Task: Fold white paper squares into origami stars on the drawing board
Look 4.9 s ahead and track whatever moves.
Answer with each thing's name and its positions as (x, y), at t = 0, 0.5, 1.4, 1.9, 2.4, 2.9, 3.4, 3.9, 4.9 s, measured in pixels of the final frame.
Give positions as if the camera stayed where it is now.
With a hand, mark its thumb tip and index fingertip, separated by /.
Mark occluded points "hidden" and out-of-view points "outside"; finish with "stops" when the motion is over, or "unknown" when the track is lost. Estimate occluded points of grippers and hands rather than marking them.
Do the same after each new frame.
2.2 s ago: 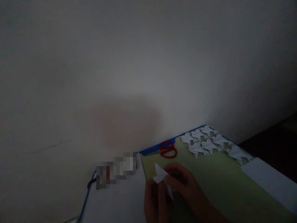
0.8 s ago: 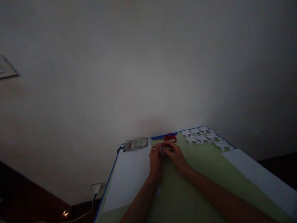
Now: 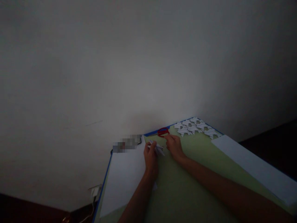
white folded paper star: (157, 147) (158, 147) (155, 146) (154, 149) (154, 148) (151, 149) (150, 150) (154, 149) (159, 142)
left hand: (155, 141)/(155, 144) (156, 142)/(156, 145) (152, 142)/(151, 144) (150, 143)/(149, 146) (150, 144)/(149, 147) (148, 145)/(147, 148) (147, 145)/(146, 148) (151, 143)/(151, 146) (159, 143)/(158, 142)
right hand: (165, 136)/(168, 142) (166, 136)/(168, 142) (164, 136)/(162, 140) (164, 136)/(161, 142) (164, 136)/(163, 141) (164, 135)/(163, 141) (163, 134)/(162, 141) (164, 137)/(166, 144) (159, 143)/(158, 143)

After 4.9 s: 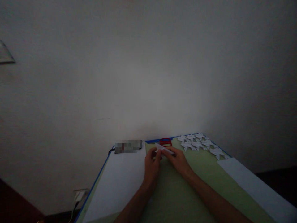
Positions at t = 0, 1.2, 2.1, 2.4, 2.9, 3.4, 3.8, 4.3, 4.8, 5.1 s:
white folded paper star: (162, 150) (162, 148) (161, 147) (160, 148) (162, 151) (163, 154) (164, 157) (164, 157) (163, 157) (161, 156)
left hand: (161, 150)/(160, 150) (162, 150)/(162, 151) (161, 150)/(161, 150) (162, 151)/(161, 152) (162, 152)/(160, 152) (165, 152)/(164, 151) (166, 153)/(165, 151) (166, 155)/(166, 153) (165, 154)/(165, 152) (162, 153)/(162, 152)
right hand: (162, 150)/(160, 150) (164, 151)/(163, 147) (167, 148)/(164, 147) (165, 151)/(165, 144) (165, 149)/(166, 149) (165, 150)/(164, 149) (165, 150)/(164, 149) (166, 149)/(166, 152) (166, 149)/(165, 152) (171, 145)/(167, 148)

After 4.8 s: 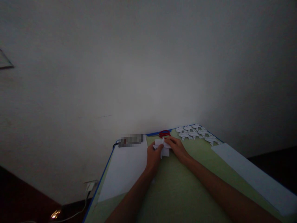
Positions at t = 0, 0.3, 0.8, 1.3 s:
left hand: (164, 144)/(164, 143) (161, 143)/(161, 142) (158, 142)/(158, 141) (159, 143)/(159, 141)
right hand: (165, 140)/(164, 142) (169, 136)/(166, 139) (166, 135)/(163, 133) (167, 138)/(165, 136)

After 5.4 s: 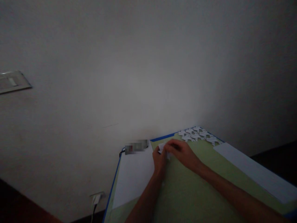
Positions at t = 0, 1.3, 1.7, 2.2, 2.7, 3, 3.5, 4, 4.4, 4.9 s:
white folded paper star: (163, 149) (169, 146) (169, 146) (167, 144) (168, 144) (168, 145) (168, 145) (168, 140) (168, 147) (167, 146)
left hand: (167, 146)/(166, 146) (168, 146)/(166, 144) (169, 145)/(164, 142) (166, 146)/(159, 141) (168, 146)/(159, 141) (170, 146)/(166, 145) (171, 147)/(165, 144) (165, 151)/(160, 142) (164, 155)/(167, 149) (166, 155)/(170, 152)
right hand: (167, 148)/(164, 153) (171, 142)/(170, 137) (171, 146)/(169, 137) (170, 144)/(171, 138) (171, 143)/(170, 138) (171, 144)/(171, 138) (171, 143)/(171, 136) (174, 143)/(172, 143) (173, 154)/(169, 152) (172, 156)/(169, 154)

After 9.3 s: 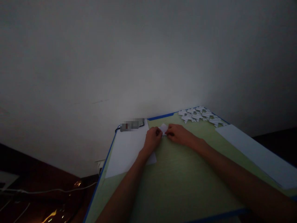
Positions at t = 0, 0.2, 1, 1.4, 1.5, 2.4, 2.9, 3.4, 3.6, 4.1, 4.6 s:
white folded paper star: (163, 129) (163, 129) (163, 130) (163, 130) (164, 130) (165, 130) (165, 131) (162, 124) (158, 125) (160, 124) (161, 125)
left hand: (160, 133)/(161, 134) (160, 133)/(162, 134) (161, 133)/(162, 135) (160, 133)/(161, 135) (160, 133)/(161, 134) (161, 132)/(162, 133) (165, 134)/(161, 132) (160, 125)/(157, 123) (158, 127)/(156, 131) stops
right hand: (169, 136)/(165, 137) (170, 134)/(164, 135) (168, 135)/(166, 137) (167, 137)/(166, 138) (167, 138)/(166, 138) (167, 133)/(167, 126) (167, 134)/(169, 125) (162, 125)/(162, 122) (158, 124)/(158, 122) (160, 124)/(161, 122) (160, 124)/(160, 123)

